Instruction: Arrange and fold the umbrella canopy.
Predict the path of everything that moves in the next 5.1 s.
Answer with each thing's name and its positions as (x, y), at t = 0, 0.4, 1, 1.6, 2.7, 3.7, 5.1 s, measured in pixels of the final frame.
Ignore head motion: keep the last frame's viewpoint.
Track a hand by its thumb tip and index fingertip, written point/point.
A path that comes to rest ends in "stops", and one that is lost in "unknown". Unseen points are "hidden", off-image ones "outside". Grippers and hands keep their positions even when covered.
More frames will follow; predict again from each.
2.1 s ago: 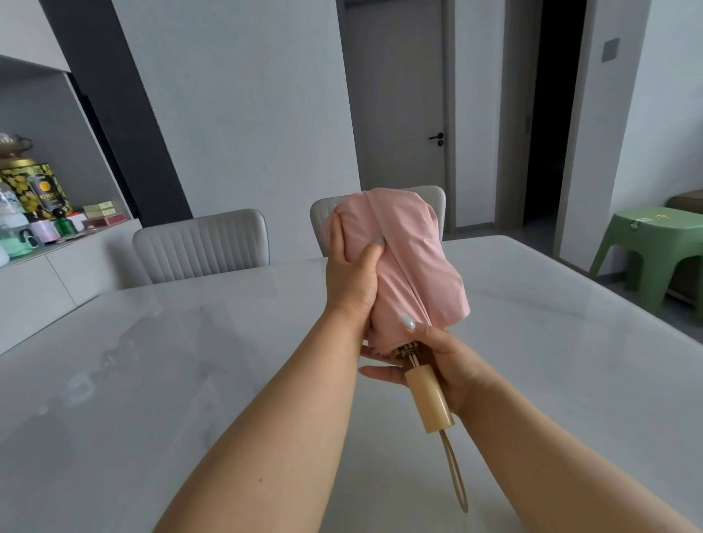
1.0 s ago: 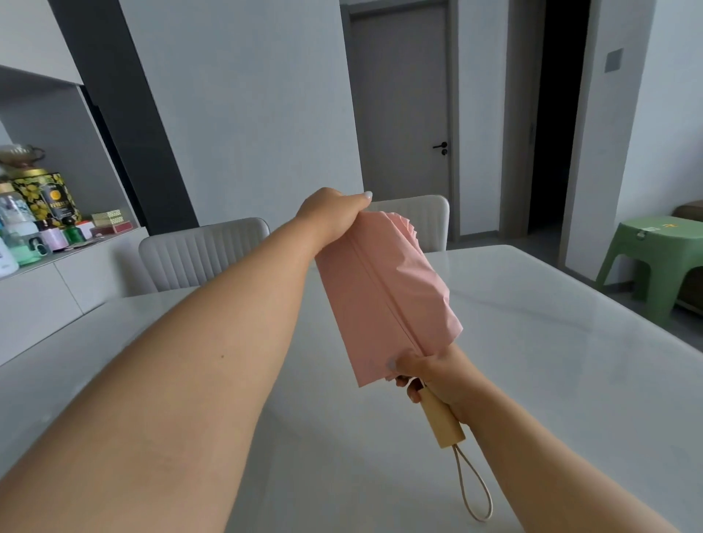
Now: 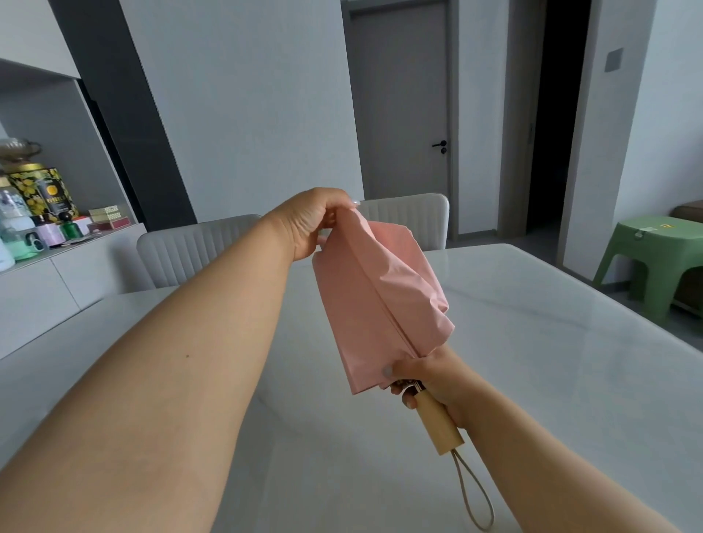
pink folding umbrella: (387, 313) (382, 316) (380, 317) (384, 317) (381, 322) (397, 309) (417, 300)
left hand: (355, 209)/(347, 211) (362, 213)/(357, 219) (354, 217)/(361, 205) (358, 196)/(350, 205) (355, 199)/(344, 205) (353, 266)/(351, 291) (358, 320)/(352, 328)
right hand: (385, 379)/(382, 361) (384, 384)/(381, 362) (382, 390)/(381, 369) (387, 386)/(385, 367) (386, 387)/(388, 354) (407, 323)/(386, 347) (413, 333)/(390, 336)

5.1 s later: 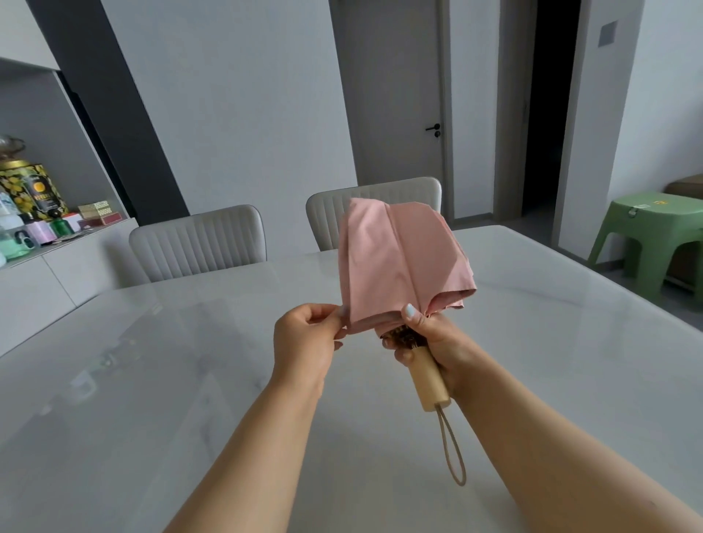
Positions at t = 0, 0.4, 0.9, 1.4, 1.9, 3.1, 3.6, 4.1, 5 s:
left hand: (347, 304)/(342, 312) (350, 263)/(347, 300) (369, 306)/(371, 325) (326, 198)/(335, 200) (324, 212)/(323, 205) (331, 174)/(317, 199) (313, 182)/(309, 157) (366, 207)/(317, 208) (335, 171)/(343, 205)
right hand: (398, 312)/(379, 317) (384, 319)/(383, 317) (391, 317)/(386, 313) (384, 326)/(382, 324) (385, 327)/(382, 326) (382, 332)/(379, 328) (380, 333)/(377, 329) (386, 335)/(375, 326) (381, 348)/(371, 320)

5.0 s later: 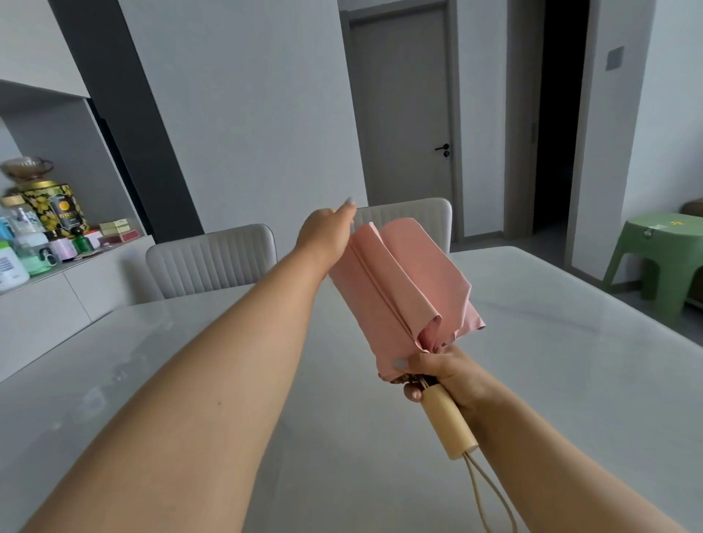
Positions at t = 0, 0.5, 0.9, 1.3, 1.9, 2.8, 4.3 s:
left hand: (349, 196)/(356, 229) (343, 187)/(341, 216) (342, 194)/(328, 212) (341, 197)/(337, 207) (375, 257)/(381, 286) (357, 248)/(358, 234) (382, 263)/(357, 255)
right hand: (395, 375)/(384, 345) (398, 376)/(386, 347) (399, 374)/(390, 349) (400, 376)/(387, 350) (394, 368)/(392, 348) (398, 359)/(396, 347) (386, 369)/(378, 346)

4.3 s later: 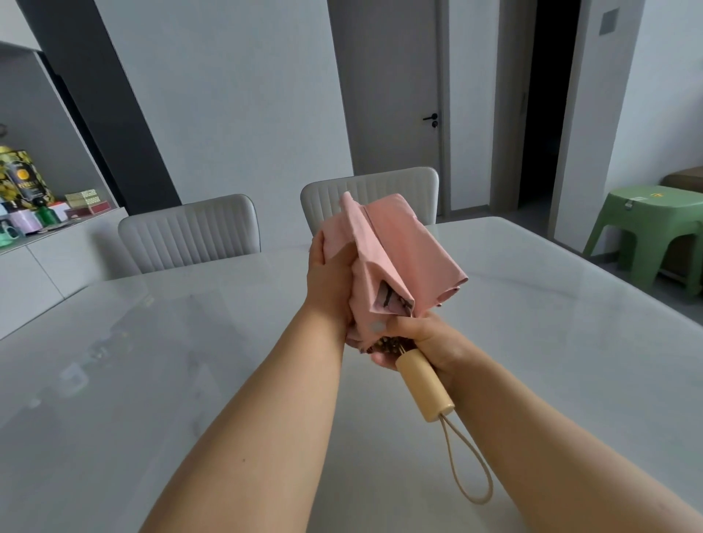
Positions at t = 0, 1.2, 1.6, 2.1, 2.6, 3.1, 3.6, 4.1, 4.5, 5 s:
pink folding umbrella: (393, 284) (383, 281) (384, 279) (385, 278) (382, 278) (412, 267) (419, 264) (419, 263) (416, 272) (421, 270)
left hand: (365, 228)/(339, 222) (351, 154)/(338, 188) (334, 159)/(338, 188) (330, 150)/(321, 175) (313, 153)/(322, 153) (376, 277)/(411, 292) (390, 292)/(430, 281) (394, 292)/(409, 309) (388, 259)/(371, 279) (372, 286)/(382, 302)
right hand: (367, 336)/(360, 314) (375, 347)/(365, 324) (378, 346)/(367, 320) (378, 341)/(365, 311) (374, 345)/(363, 317) (388, 326)/(386, 312) unknown

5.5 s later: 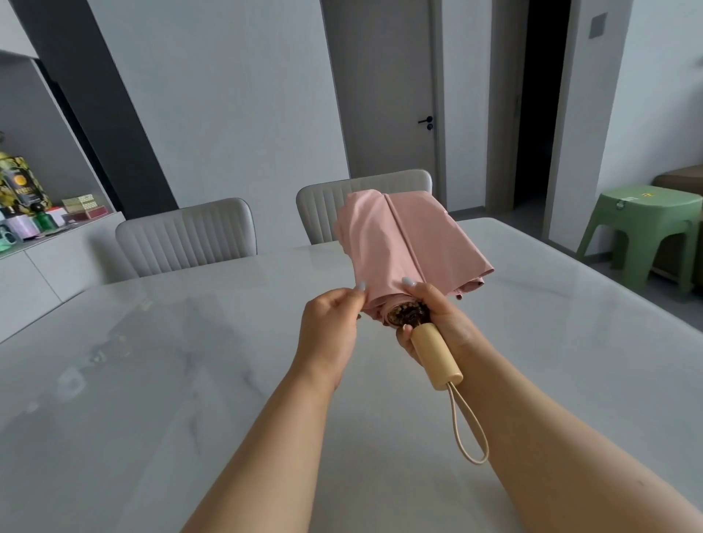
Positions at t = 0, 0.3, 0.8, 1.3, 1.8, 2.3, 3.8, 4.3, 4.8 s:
pink folding umbrella: (410, 270) (407, 271) (390, 273) (402, 259) (394, 270) (393, 273) (382, 279) (373, 282) (376, 281)
left hand: (360, 279)/(369, 305) (365, 296)/(382, 319) (302, 189)/(310, 213) (291, 162)/(311, 195) (291, 208)/(289, 207) (354, 214)/(332, 233) (348, 158)/(339, 194) (351, 192)/(345, 206) (329, 186)/(329, 195)
right hand: (390, 286)/(382, 295) (389, 292)/(385, 297) (379, 314)/(375, 309) (386, 308)/(384, 301) (381, 316)/(377, 307) (375, 320)/(372, 313) (373, 331)/(368, 316) (369, 338)/(360, 325) (376, 336)/(369, 323)

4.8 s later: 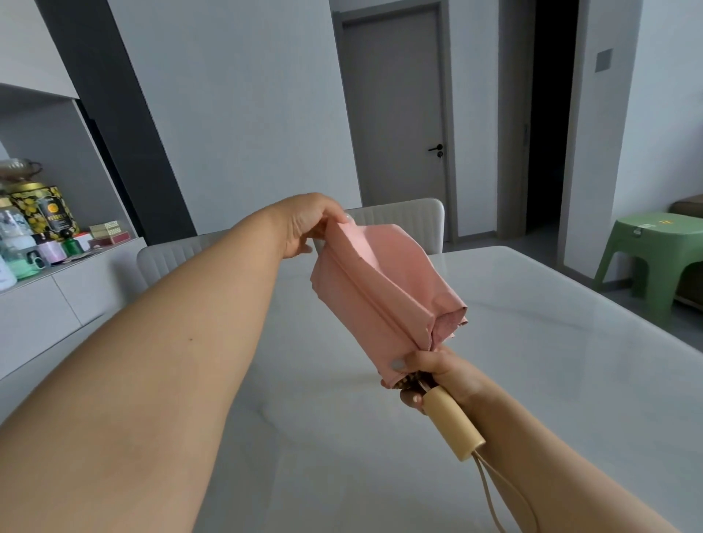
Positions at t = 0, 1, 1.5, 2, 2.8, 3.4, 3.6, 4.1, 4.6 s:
pink folding umbrella: (393, 316) (391, 322) (388, 318) (391, 316) (406, 293) (410, 316) (417, 310) (415, 308) (404, 307)
left hand: (347, 221)/(348, 231) (350, 234)/(352, 222) (340, 220)/(330, 233) (339, 201)/(328, 214) (433, 279)/(438, 322) (400, 210)/(410, 245) (385, 249)/(388, 276) (374, 293)/(374, 276) (341, 225)/(333, 232)
right hand: (394, 373)/(386, 359) (390, 380)/(379, 362) (391, 379)/(380, 361) (391, 381)/(381, 361) (394, 368)/(395, 358) (393, 367)/(395, 354) (397, 352)/(389, 343) (407, 346)/(395, 339) (397, 356)/(392, 348)

